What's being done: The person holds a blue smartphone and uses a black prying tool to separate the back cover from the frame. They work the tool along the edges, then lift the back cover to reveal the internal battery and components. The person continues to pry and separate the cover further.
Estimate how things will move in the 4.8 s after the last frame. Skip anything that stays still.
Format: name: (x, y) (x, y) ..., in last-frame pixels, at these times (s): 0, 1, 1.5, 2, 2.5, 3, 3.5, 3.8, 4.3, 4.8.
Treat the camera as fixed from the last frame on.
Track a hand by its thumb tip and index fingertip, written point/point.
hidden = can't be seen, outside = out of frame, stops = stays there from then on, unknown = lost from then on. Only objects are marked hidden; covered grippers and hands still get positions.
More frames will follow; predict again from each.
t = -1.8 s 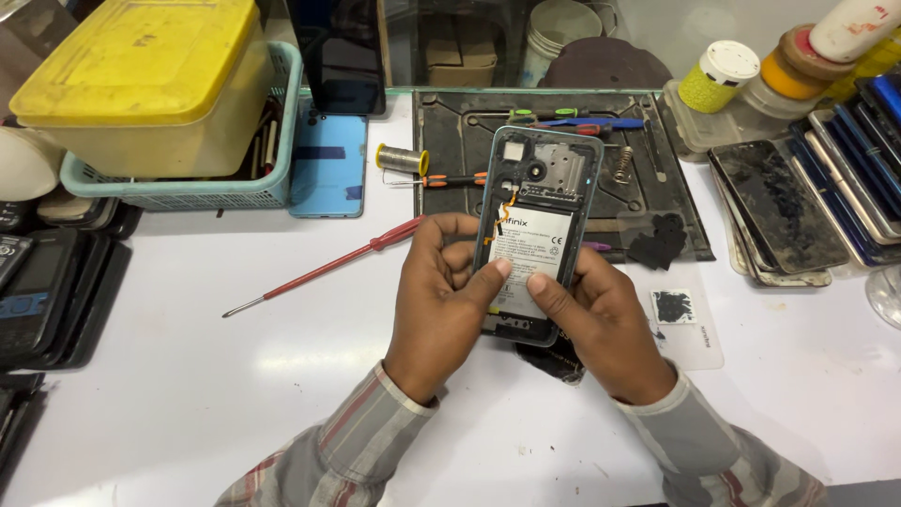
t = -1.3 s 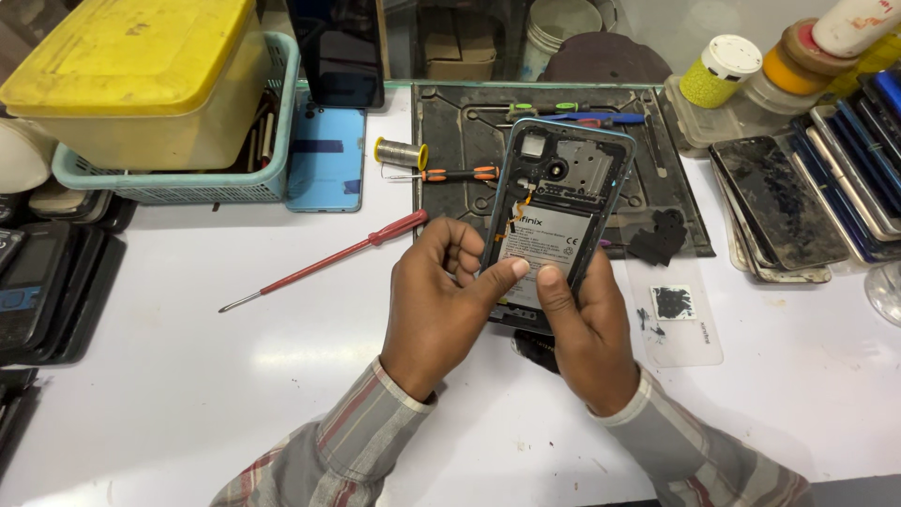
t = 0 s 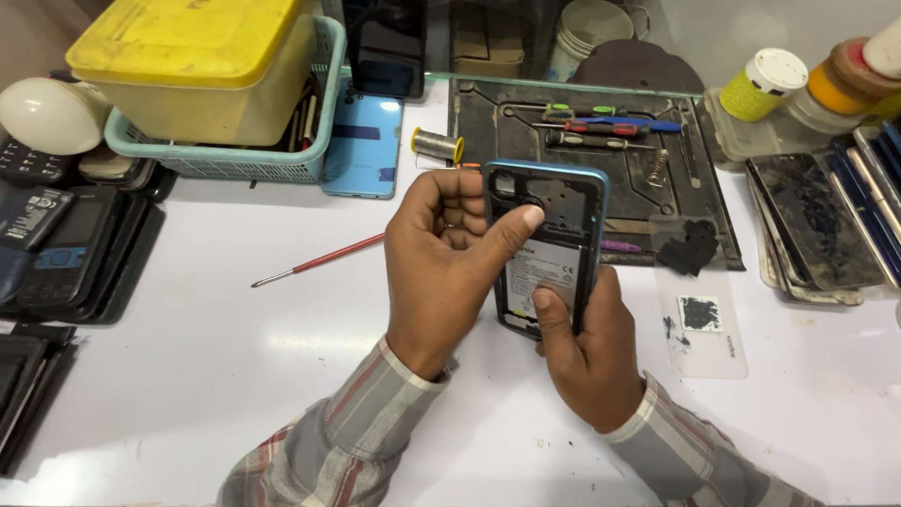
blue smartphone with exposed battery: (546, 249) (545, 261) (543, 263) (550, 266) (543, 270) (541, 269) (633, 207) (636, 210) (624, 220) (621, 221)
left hand: (530, 216)/(492, 187) (528, 220)/(485, 210) (526, 223)/(481, 217) (531, 238)/(477, 186) (530, 241)/(469, 204) (527, 234)/(467, 202) (574, 273)/(538, 240) (566, 277)/(531, 261) (568, 283)/(530, 278) (570, 283)/(532, 279)
right hand: (543, 293)/(558, 285) (541, 300)/(562, 277) (539, 304)/(559, 289) (545, 304)/(576, 262) (542, 305)/(563, 278) (537, 305)/(559, 279) (617, 254)/(615, 228) (611, 261)/(616, 238) (597, 269)/(606, 239) (597, 268)/(600, 251)

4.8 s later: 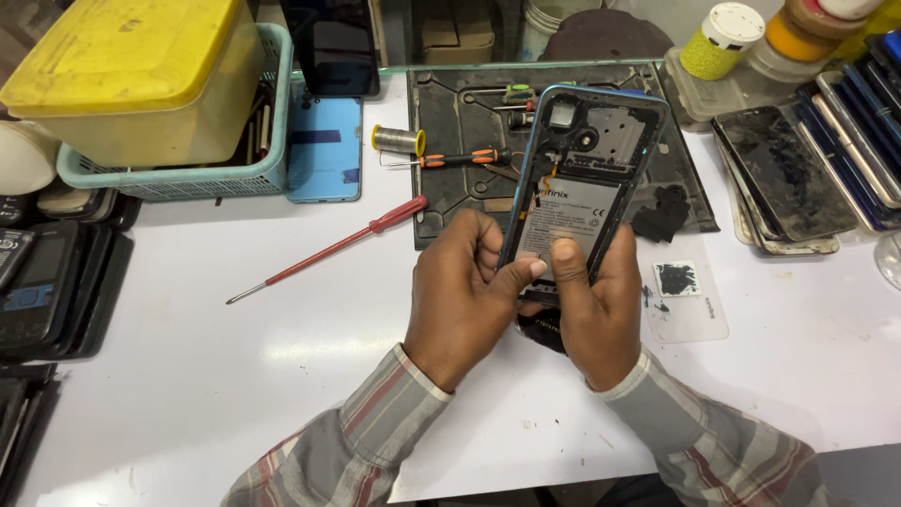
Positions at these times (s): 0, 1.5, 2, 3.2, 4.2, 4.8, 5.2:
blue smartphone with exposed battery: (583, 190) (574, 198) (594, 191) (596, 192) (546, 227) (524, 218) (540, 264)
left hand: (539, 259)/(501, 259) (515, 227)/(533, 231) (522, 231)/(544, 226) (520, 227)/(542, 228) (515, 217)/(553, 215) (514, 215)/(530, 211) (524, 222)/(551, 268)
right hand: (565, 240)/(568, 224) (600, 226)/(569, 215) (619, 233)/(585, 207) (665, 206)/(581, 193) (584, 215)/(543, 249) (555, 235)/(517, 280) (594, 290)/(576, 267)

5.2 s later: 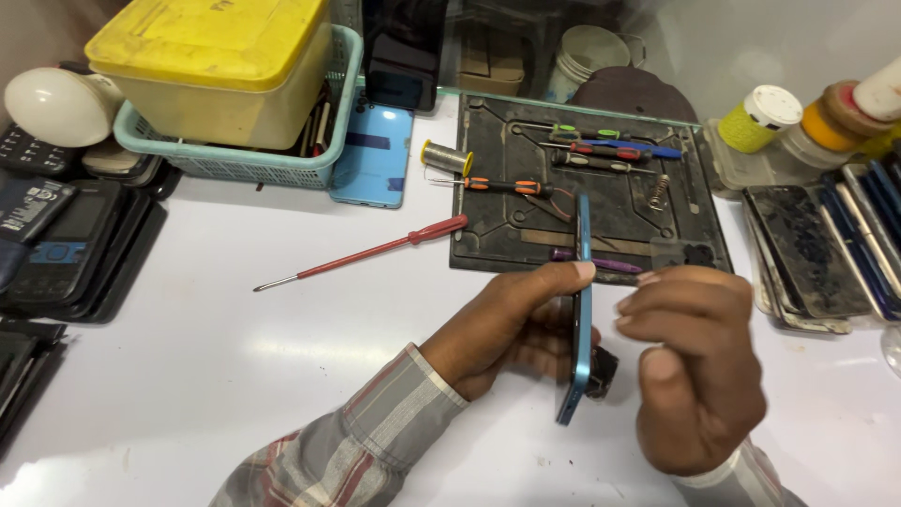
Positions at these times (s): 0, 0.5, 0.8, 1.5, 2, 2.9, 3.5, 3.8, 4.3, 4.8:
blue smartphone with exposed battery: (580, 310) (581, 396) (644, 334) (627, 343) (642, 376) (649, 367) stops
left hand: (575, 268)/(587, 314) (584, 300)/(607, 348) (591, 362)/(588, 267) (645, 433)/(597, 277) (654, 474)/(600, 294) (649, 467)/(599, 297) (660, 465)/(602, 302) (661, 459)/(604, 298) (664, 450)/(606, 300) (657, 447)/(612, 314)
right hand: (660, 350)/(635, 323) (610, 319)/(593, 336) (754, 187)/(705, 277) (752, 212)/(692, 254) (758, 260)/(707, 302) (761, 257)/(716, 300) (790, 244)/(736, 305) (781, 245)/(733, 303) (832, 264)/(753, 308) (852, 296)/(746, 316)

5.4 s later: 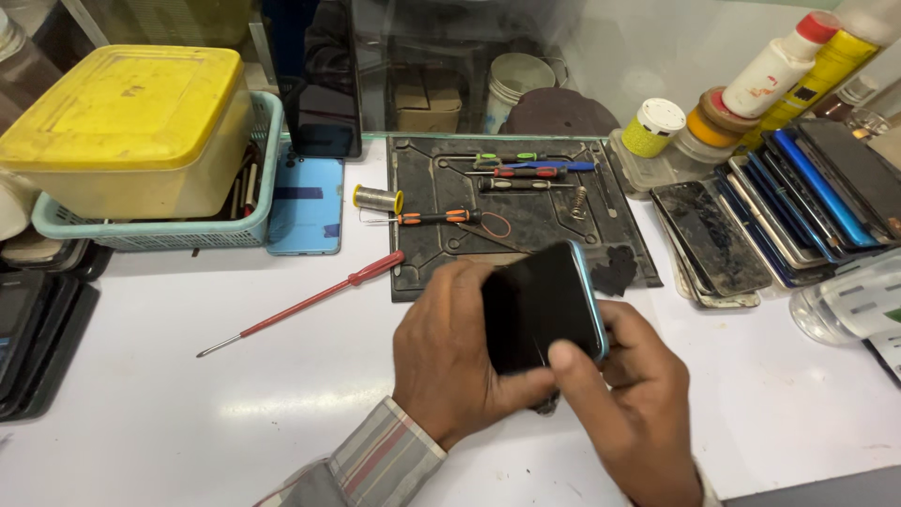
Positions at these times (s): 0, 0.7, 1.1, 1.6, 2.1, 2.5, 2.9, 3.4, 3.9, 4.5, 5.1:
blue smartphone with exposed battery: (543, 310) (554, 368) (534, 328) (539, 314) (536, 321) (536, 324) (538, 325) (545, 331) (554, 335) (540, 329) (539, 332)
left hand: (571, 371)/(498, 269) (528, 334)/(521, 254) (502, 308)/(488, 243) (491, 306)/(495, 260) (484, 300)/(488, 263) (483, 301)/(487, 263) (483, 306)/(488, 260) (469, 298)/(497, 260) (484, 344)/(509, 248) (488, 309)/(494, 251) (487, 309)/(493, 255)
right hand: (581, 334)/(570, 310) (578, 262)/(529, 278) (522, 378)/(555, 277) (529, 374)/(560, 275) (520, 380)/(556, 282) (523, 379)/(555, 283) (525, 381)/(553, 283) (540, 397)/(563, 280) (551, 403)/(567, 281) (533, 389)/(551, 290) (527, 389)/(549, 292)

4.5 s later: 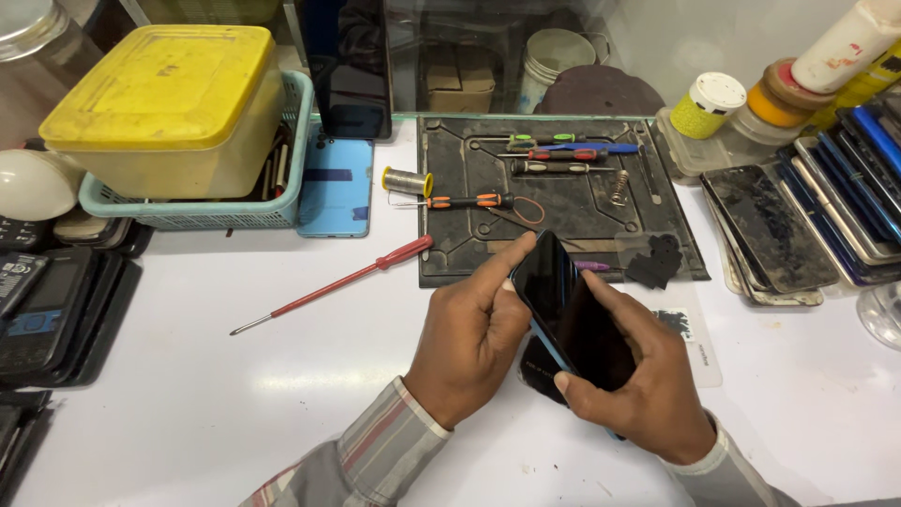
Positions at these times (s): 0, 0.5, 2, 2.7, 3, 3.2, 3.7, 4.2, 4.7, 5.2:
blue smartphone with exposed battery: (573, 321) (572, 323) (603, 357) (595, 357) (587, 355) (584, 356) (576, 361) (572, 369) (565, 362) (572, 264)
left hand: (518, 298)/(526, 236) (517, 298)/(525, 241) (530, 349)/(550, 279) (534, 341)/(563, 293) (537, 341)/(560, 295) (537, 342)/(558, 297) (532, 349)/(556, 311) (525, 329)/(546, 318) (527, 292)/(546, 332) (506, 271)/(526, 276)
right hand: (564, 383)/(586, 279) (557, 383)/(584, 281) (618, 425)/(612, 303) (617, 421)/(593, 301) (611, 420)/(584, 301) (605, 420)/(580, 300) (567, 426)/(563, 305) (565, 430)/(556, 311) (573, 412)/(549, 300) (609, 318)/(672, 219)

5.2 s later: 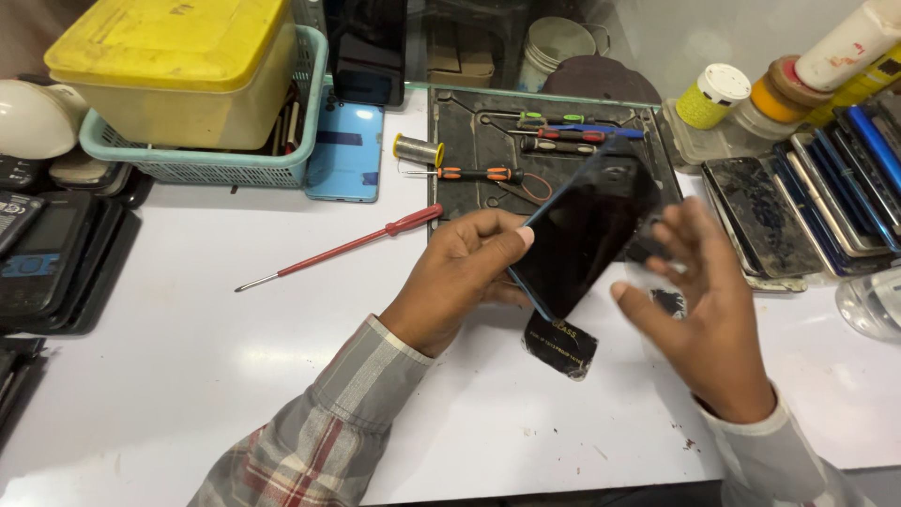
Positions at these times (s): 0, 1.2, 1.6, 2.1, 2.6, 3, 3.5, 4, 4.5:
blue smartphone with exposed battery: (586, 230) (587, 246) (577, 256) (572, 261) (569, 265) (563, 270) (555, 274) (548, 289) (562, 287)
left hand: (522, 234)/(539, 241) (554, 331)/(575, 241) (547, 316)/(550, 214) (546, 294)/(552, 218) (543, 291)/(553, 239) (535, 296)/(542, 223) (530, 295)/(515, 179) (520, 270)/(513, 199) (535, 274)/(535, 177)
right hand: (617, 284)/(681, 193) (583, 257)/(576, 233) (571, 272)/(569, 233) (561, 278)/(564, 229) (557, 285)/(563, 234) (537, 309)/(557, 230) (528, 327)/(547, 241) (526, 343)/(542, 246) (558, 337)/(547, 258)

